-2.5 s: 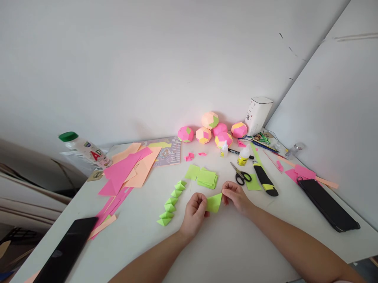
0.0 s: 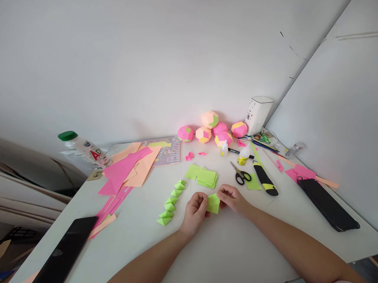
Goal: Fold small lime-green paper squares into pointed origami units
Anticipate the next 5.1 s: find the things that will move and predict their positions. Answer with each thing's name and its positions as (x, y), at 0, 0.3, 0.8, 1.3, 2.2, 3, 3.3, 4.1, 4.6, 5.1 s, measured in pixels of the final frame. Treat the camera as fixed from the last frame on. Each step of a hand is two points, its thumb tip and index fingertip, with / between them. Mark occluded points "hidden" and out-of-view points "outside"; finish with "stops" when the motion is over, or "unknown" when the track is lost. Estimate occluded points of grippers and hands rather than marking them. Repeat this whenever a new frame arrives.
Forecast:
left hand: (208, 197)/(207, 200) (209, 197)/(208, 201) (211, 199)/(209, 202) (209, 196)/(207, 199) (212, 201)/(208, 202) (214, 205)/(216, 199) (214, 204)/(214, 194) (214, 202)/(215, 196) (213, 200)/(215, 196) (215, 204)/(217, 196)
right hand: (217, 193)/(219, 198) (216, 195)/(219, 199) (214, 199)/(219, 204) stops

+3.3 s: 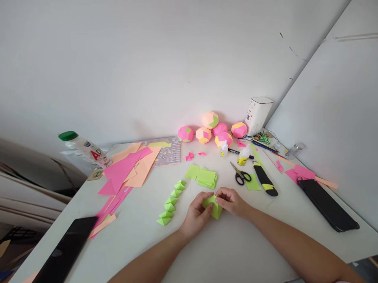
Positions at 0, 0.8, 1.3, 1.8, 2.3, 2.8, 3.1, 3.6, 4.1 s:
left hand: (213, 204)/(214, 194) (214, 203)/(215, 196) (213, 201)/(215, 197) (214, 204)/(217, 196) (214, 202)/(218, 199) (214, 202)/(217, 200) (214, 202)/(218, 201) stops
right hand: (215, 199)/(218, 203) (215, 201)/(218, 199) (214, 203)/(217, 202) (215, 201)/(217, 201) (214, 201)/(217, 197) (215, 201)/(214, 198) (215, 201)/(213, 197) stops

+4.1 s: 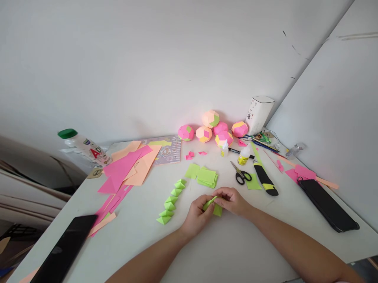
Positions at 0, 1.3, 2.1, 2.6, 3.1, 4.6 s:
left hand: (215, 202)/(218, 203) (215, 200)/(216, 198) (213, 199)/(213, 195) (215, 200)/(214, 196) (214, 200)/(215, 197) (214, 201)/(214, 200)

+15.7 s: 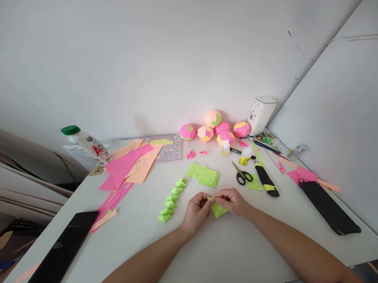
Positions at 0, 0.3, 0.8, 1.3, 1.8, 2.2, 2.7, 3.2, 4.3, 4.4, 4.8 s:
lime-green paper square: (218, 208) (218, 208) (219, 208) (219, 209) (219, 210) (217, 207) (216, 203) (214, 202) (209, 200) stops
left hand: (214, 198)/(212, 202) (213, 197)/(210, 203) (211, 196)/(209, 199) (211, 198)/(207, 203) (215, 201)/(212, 205) (210, 199)/(207, 203) (205, 193)/(205, 199) (209, 193)/(208, 190) (213, 198)/(208, 189) (213, 198)/(208, 186) (214, 201)/(211, 188)
right hand: (215, 199)/(215, 204) (215, 199)/(216, 204) (216, 199)/(217, 204) (217, 200)/(219, 206) (216, 203)/(217, 204) (221, 202)/(223, 202) (221, 197)/(224, 198) (218, 196)/(221, 197) (216, 198)/(214, 195) stops

